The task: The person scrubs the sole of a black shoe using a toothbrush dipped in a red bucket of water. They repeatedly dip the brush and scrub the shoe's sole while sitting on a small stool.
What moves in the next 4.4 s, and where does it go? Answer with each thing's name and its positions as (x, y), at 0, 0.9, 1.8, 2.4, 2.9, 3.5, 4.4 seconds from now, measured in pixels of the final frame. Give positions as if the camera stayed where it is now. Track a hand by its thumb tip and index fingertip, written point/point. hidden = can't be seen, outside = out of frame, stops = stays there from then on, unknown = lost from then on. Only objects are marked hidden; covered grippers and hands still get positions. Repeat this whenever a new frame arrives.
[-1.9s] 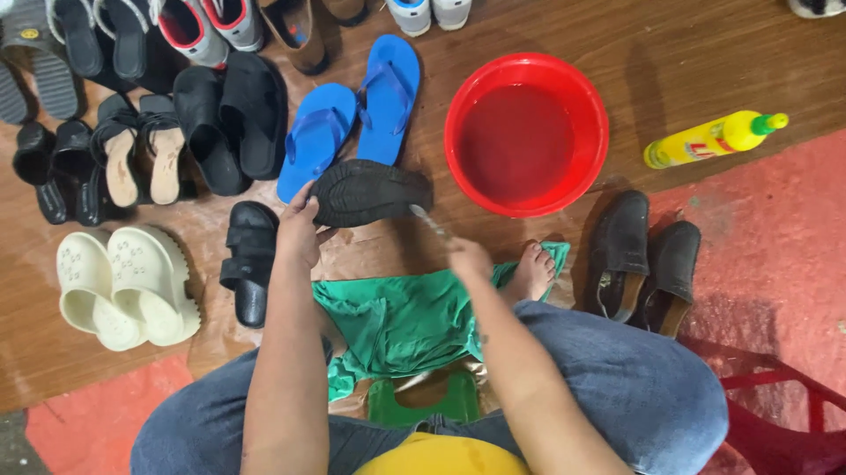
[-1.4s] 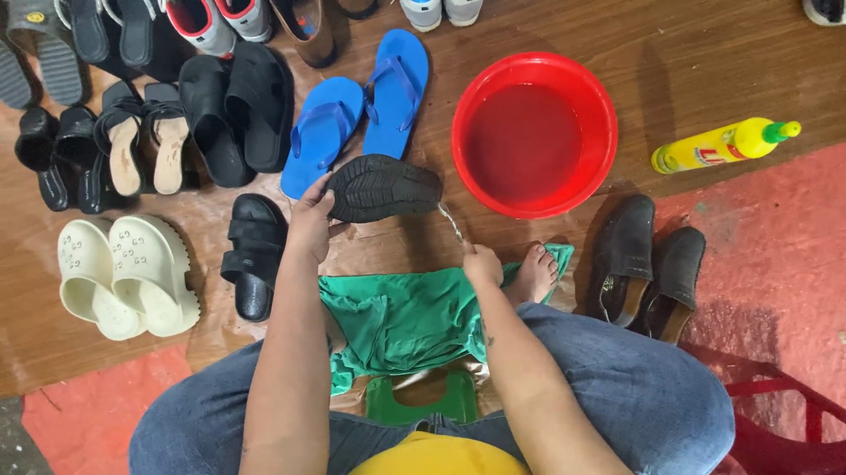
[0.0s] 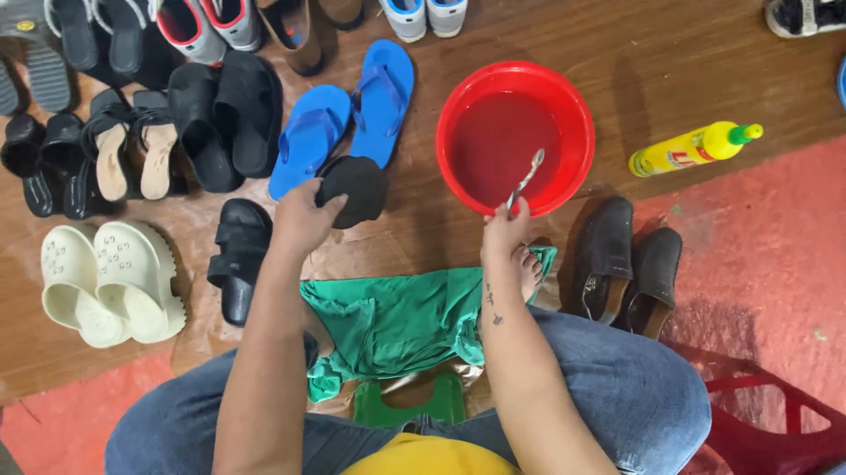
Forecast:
black sandal: (352, 190) (371, 194) (367, 193) (368, 197) (374, 193) stops
toothbrush: (525, 181) (512, 165) (419, 180) (411, 210) (347, 201) (395, 199) (419, 225)
left hand: (343, 200)/(333, 188) (328, 186)/(331, 188) (310, 189)/(317, 188) (306, 196)/(311, 192) (315, 191)/(317, 186) (328, 193)/(330, 187) (327, 193)/(327, 187)
right hand: (505, 204)/(522, 197) (511, 189)/(516, 178) (423, 215)/(424, 209) (419, 236)/(410, 232) (371, 233)/(368, 224) (400, 235)/(395, 235) (415, 251)/(421, 257)

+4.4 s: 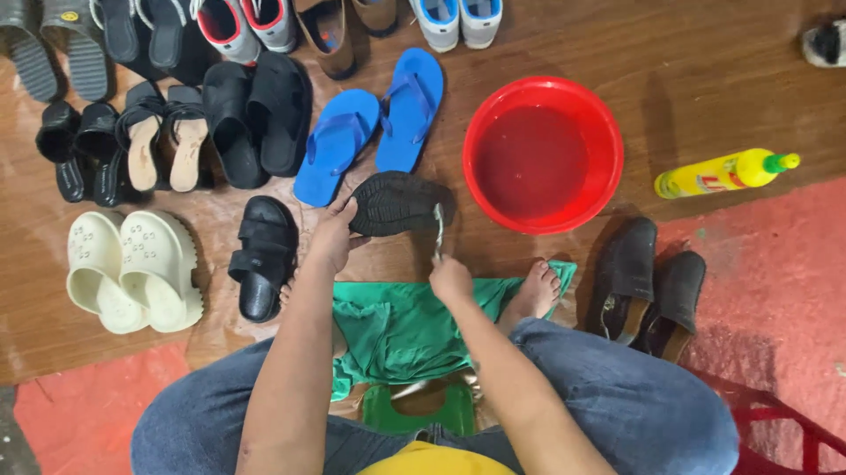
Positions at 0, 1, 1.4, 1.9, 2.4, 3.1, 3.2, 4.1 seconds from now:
black sandal: (400, 203) (401, 198) (400, 199) (402, 202) (408, 201) (406, 216) (405, 221) (389, 215)
toothbrush: (439, 234) (395, 231) (397, 227) (384, 228) (430, 222) (559, 218) (603, 256) (790, 250)
left hand: (354, 199)/(353, 192) (348, 191)/(354, 191) (342, 193)/(350, 194) (345, 200)/(347, 198) (361, 194)/(362, 190) (372, 210)/(376, 202) (369, 219)/(373, 208) (348, 215)/(353, 205)
right hand: (434, 260)/(439, 266) (404, 262)/(408, 268) (406, 259)/(411, 262) (396, 258)/(397, 256) (438, 251)/(439, 251) (537, 269)/(513, 258) (568, 308)/(541, 289) (716, 312)/(712, 305)

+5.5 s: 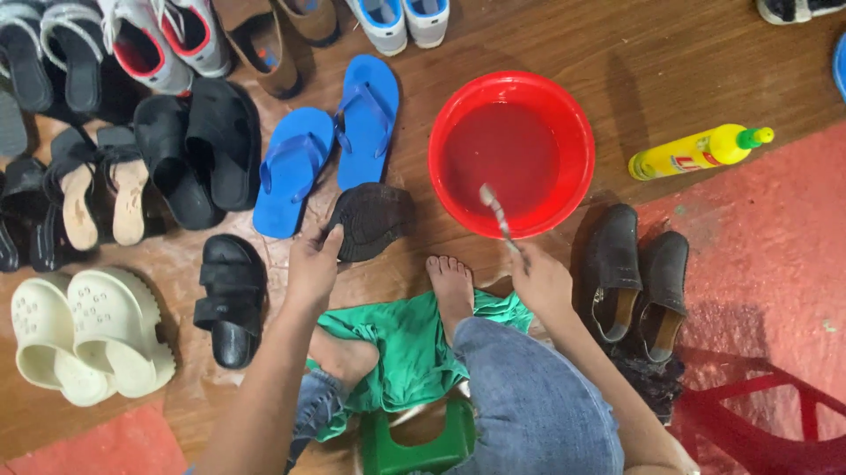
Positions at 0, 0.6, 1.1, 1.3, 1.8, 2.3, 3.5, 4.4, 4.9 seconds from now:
toothbrush: (501, 219) (423, 205) (387, 226) (374, 234) (384, 230) (402, 220) (392, 244) (399, 250) (415, 242)
left hand: (338, 221)/(338, 210) (329, 221)/(324, 201) (338, 217)/(337, 199) (341, 217)/(340, 199) (343, 225)/(341, 206) (326, 232)/(330, 214) (312, 256)/(321, 240) stops
right hand: (513, 256)/(515, 251) (430, 243)/(429, 230) (406, 262)/(408, 260) (399, 261)/(403, 258) (406, 251)/(414, 251) (417, 254)/(428, 260) (418, 273)/(431, 275) (422, 278)/(429, 274) (430, 272)/(440, 275)

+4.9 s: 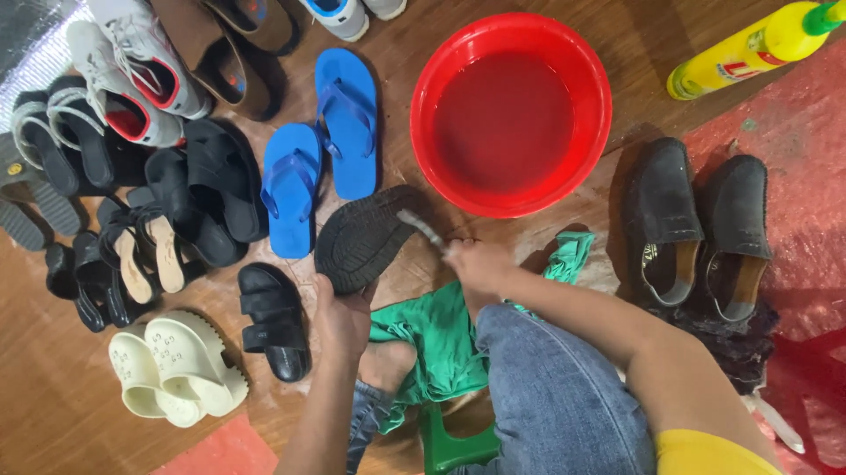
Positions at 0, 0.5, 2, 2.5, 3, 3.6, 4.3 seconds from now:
toothbrush: (427, 231) (438, 225) (467, 170) (419, 238) (427, 222) (408, 219) (411, 219)
left hand: (310, 273)/(327, 252) (314, 273)/(334, 253) (310, 256)/(319, 238) (300, 257)/(319, 238) (306, 257)/(318, 239) (305, 257)/(321, 236) (311, 258)/(329, 242)
right hand: (447, 260)/(462, 259) (453, 255)/(462, 253) (473, 219)/(471, 195) (438, 267)/(437, 255) (443, 253)/(443, 244) (429, 255)/(429, 246) (445, 236)/(431, 222)

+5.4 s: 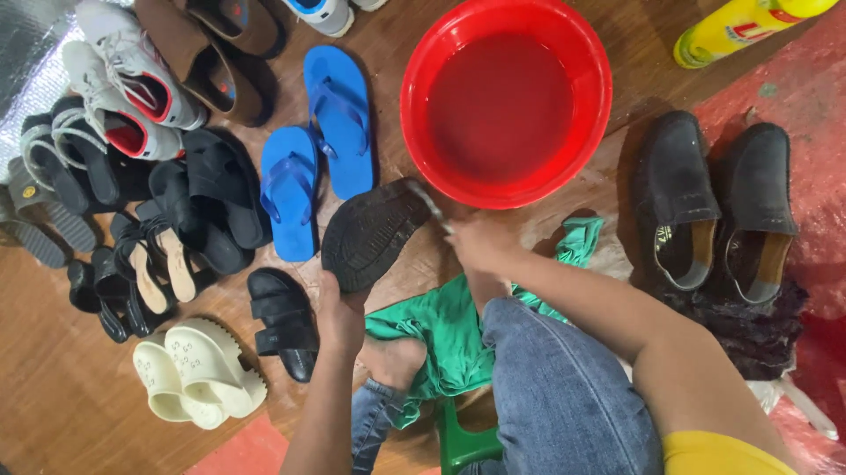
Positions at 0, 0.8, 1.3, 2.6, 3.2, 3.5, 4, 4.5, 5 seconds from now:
toothbrush: (432, 208) (425, 230) (416, 234) (420, 204) (527, 128) (500, 152) (489, 171) (497, 202) (476, 206)
left hand: (318, 266)/(336, 242) (314, 272)/(336, 250) (312, 271)/(334, 247) (330, 276)/(351, 261) (325, 257)/(335, 236) (332, 256)/(339, 236) (371, 267)/(354, 235) (334, 245)/(341, 220) (332, 247)/(339, 223)
right hand: (444, 245)/(457, 242) (453, 257)/(449, 240) (445, 263)/(454, 248) (446, 239)/(436, 214) (539, 165)/(534, 156) (521, 184)/(513, 170) (521, 206)/(511, 200) (507, 241)/(501, 205) (501, 235)/(496, 224)

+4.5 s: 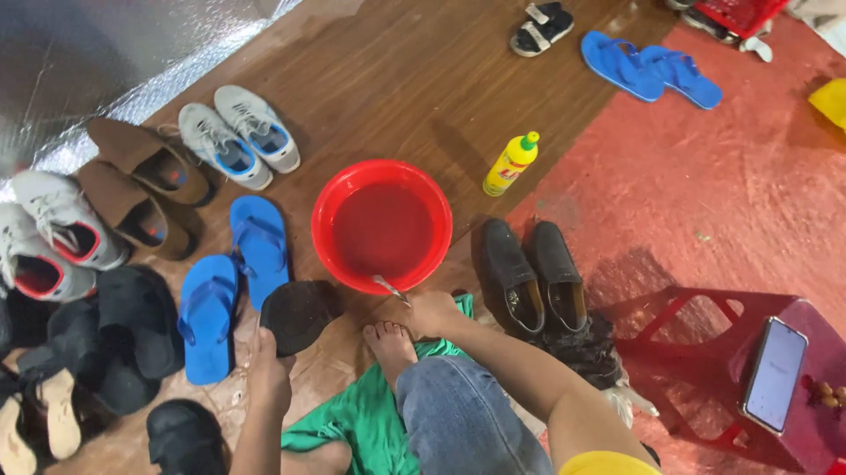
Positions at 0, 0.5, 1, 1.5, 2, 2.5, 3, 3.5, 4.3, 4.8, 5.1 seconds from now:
toothbrush: (393, 290) (377, 295) (319, 321) (302, 319) (310, 313) (299, 335) (308, 317) (312, 321) (323, 309) (398, 232) (370, 262)
left hand: (262, 331)/(266, 318) (260, 335)/(264, 322) (236, 350)/(255, 358) (242, 326)/(271, 341) (259, 331)/(279, 346) (247, 328)/(277, 344) (235, 342)/(259, 351) (237, 334)/(262, 353) (242, 342)/(265, 355) (257, 333)/(274, 350) (250, 339)/(270, 348)
right hand: (405, 318)/(396, 292) (399, 313)/(395, 308) (349, 346)/(352, 340) (327, 343)/(338, 339) (336, 349)/(342, 342) (332, 356)/(339, 348) (335, 344)/(346, 343) (343, 343)/(348, 335) (350, 334)/(362, 333) (415, 249)/(415, 248) (394, 273)/(391, 267)

